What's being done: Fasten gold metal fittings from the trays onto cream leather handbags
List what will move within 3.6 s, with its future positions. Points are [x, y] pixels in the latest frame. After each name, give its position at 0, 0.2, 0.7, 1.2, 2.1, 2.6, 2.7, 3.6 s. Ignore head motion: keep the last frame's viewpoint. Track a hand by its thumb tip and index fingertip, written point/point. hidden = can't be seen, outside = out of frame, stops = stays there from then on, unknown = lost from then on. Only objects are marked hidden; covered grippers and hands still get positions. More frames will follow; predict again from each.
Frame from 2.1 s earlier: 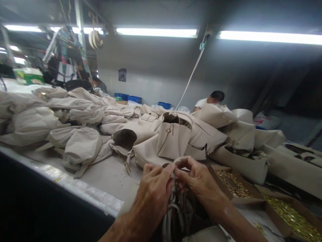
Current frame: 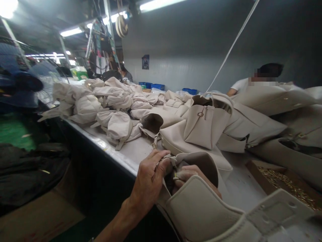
cream leather handbag: [196, 202] [195, 200] [191, 203] [193, 203] [196, 219] [184, 218] [191, 208] outside
left hand: [168, 158]/[173, 153] [168, 158]/[173, 154] [166, 161]/[173, 156] [169, 164]/[173, 157] [171, 173]/[169, 161] [191, 159]/[205, 153] [230, 153]/[255, 156] outside

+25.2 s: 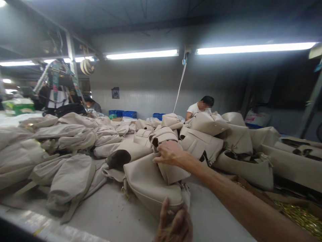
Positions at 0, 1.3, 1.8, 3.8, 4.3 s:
cream leather handbag with buckle strap: [170, 158] hidden outside hidden [167, 206]
cream fabric pouch: [72, 180] [72, 180] [72, 180] [68, 168] [121, 129]
left hand: [186, 226]/[200, 222] [143, 180]/[160, 186] [164, 239]/[167, 221] unknown

